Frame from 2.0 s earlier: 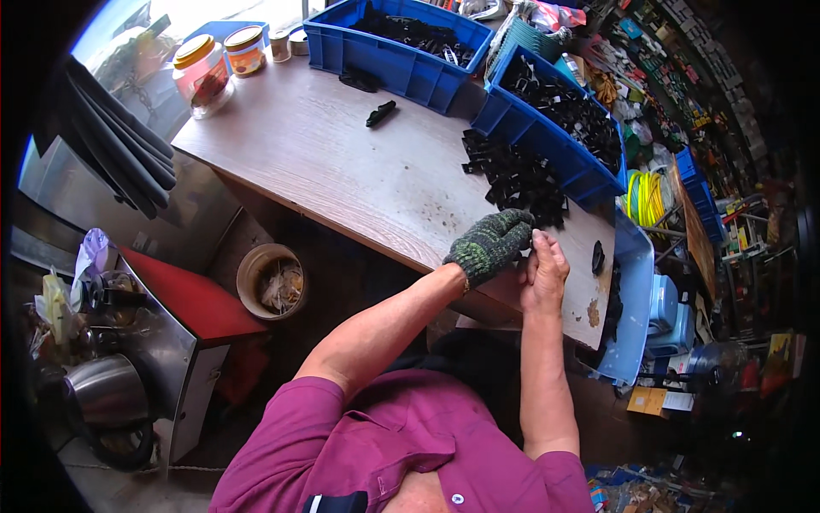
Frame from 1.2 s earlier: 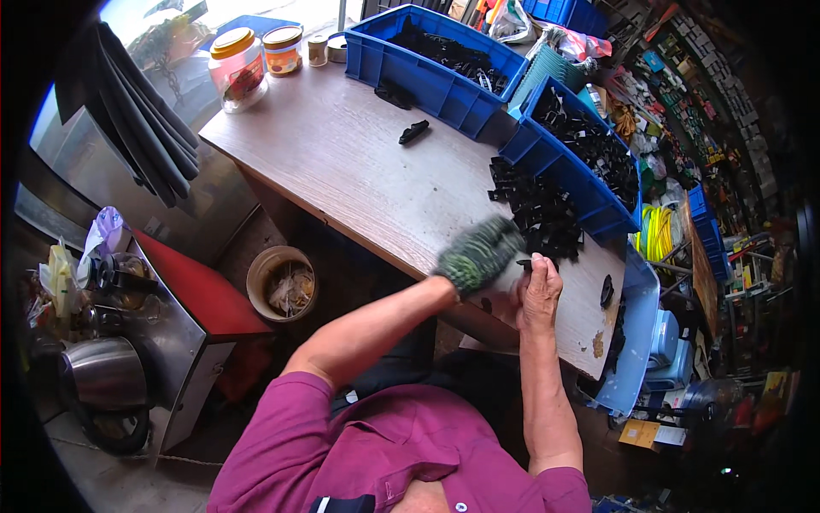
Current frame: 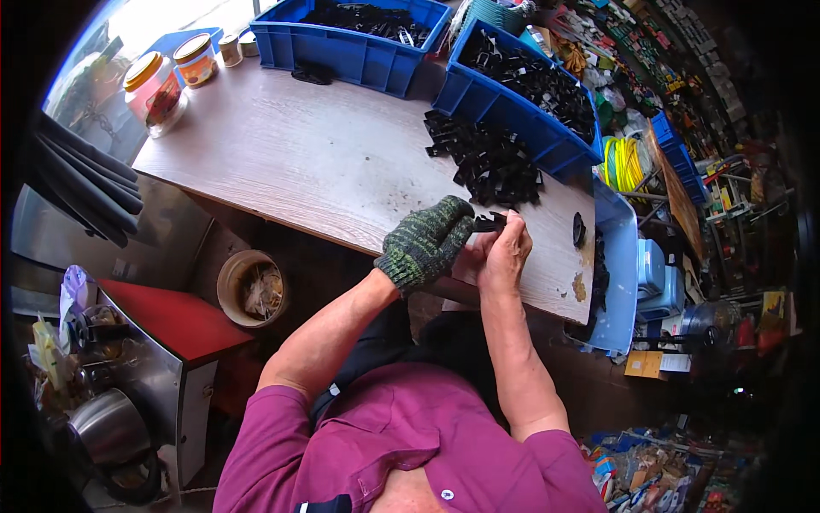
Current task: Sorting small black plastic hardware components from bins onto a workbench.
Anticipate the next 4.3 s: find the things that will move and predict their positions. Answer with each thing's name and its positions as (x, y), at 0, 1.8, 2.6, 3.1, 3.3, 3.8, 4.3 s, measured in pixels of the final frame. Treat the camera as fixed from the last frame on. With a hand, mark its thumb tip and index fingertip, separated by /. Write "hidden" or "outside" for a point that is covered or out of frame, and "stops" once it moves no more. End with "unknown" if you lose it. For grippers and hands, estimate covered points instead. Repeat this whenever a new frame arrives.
long black plastic piece: (480, 224) (517, 225) hidden hidden hidden hidden hidden
long black plastic piece: (310, 77) (310, 77) (310, 77) (333, 90) (343, 96) (332, 121) (478, 228)
left hand: (464, 223)/(464, 213) (494, 236)/(488, 210) (442, 174)/(430, 145) (341, 98)/(337, 86) (348, 126)/(352, 117) (327, 131)/(320, 124) (459, 231)/(460, 217)
right hand: (519, 209)/(495, 216) (517, 212)/(523, 226) (501, 209)/(489, 231) (498, 212)/(491, 232) (498, 213)/(492, 231) (505, 214)/(494, 230) (521, 220)/(500, 223)

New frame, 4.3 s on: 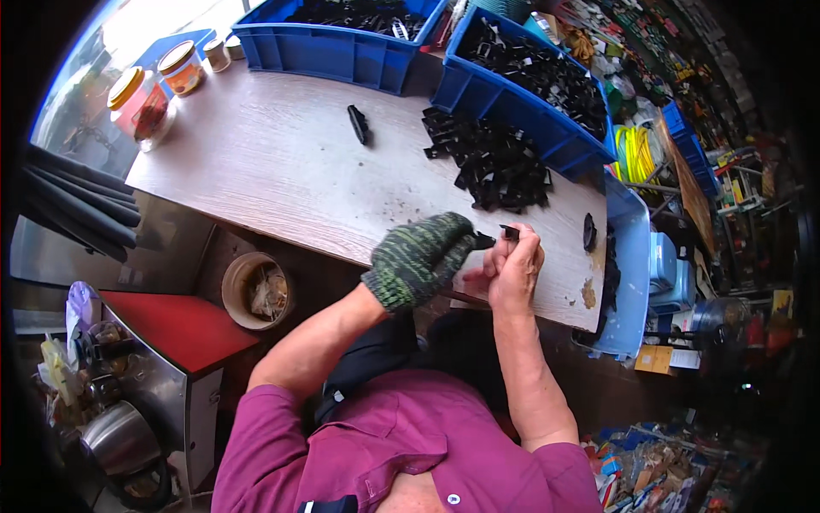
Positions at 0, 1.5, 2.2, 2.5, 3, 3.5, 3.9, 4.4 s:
long black plastic piece: (480, 240) (497, 243) hidden hidden hidden hidden hidden hidden
long black plastic piece: (359, 124) (359, 124) (359, 124) (359, 124) (359, 124) (344, 124) (379, 146) (509, 252)
left hand: (461, 241)/(462, 226) (483, 240)/(485, 219) (474, 209)/(462, 207) (500, 234)/(495, 238) (402, 140)/(386, 117) (348, 123)/(338, 120) (369, 157)/(362, 156) (492, 250)/(494, 239)
right hand: (529, 226)/(506, 229) (524, 231)/(513, 249) (601, 241)/(587, 241) (516, 231)/(507, 226) (525, 227)/(516, 245) (527, 228)/(519, 247) (534, 229)/(520, 246) (538, 232)/(519, 237)

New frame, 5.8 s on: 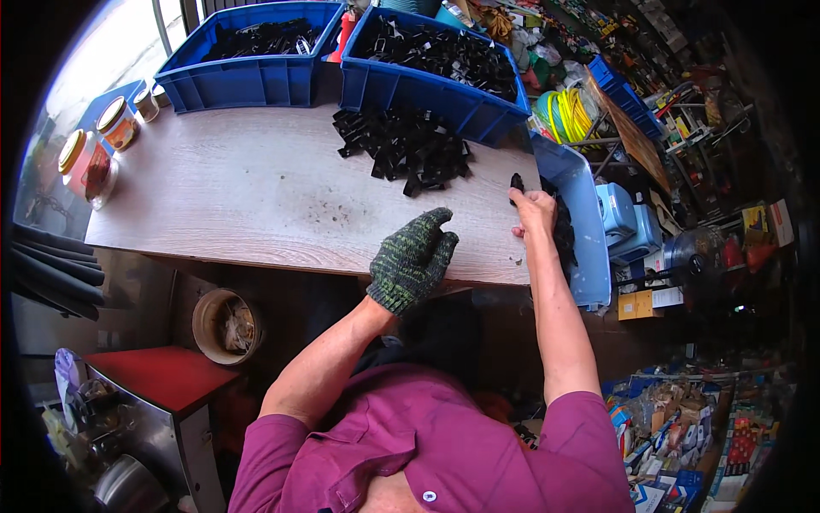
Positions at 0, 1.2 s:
right hand: (512, 187)/(520, 198) (614, 234)/(606, 237)

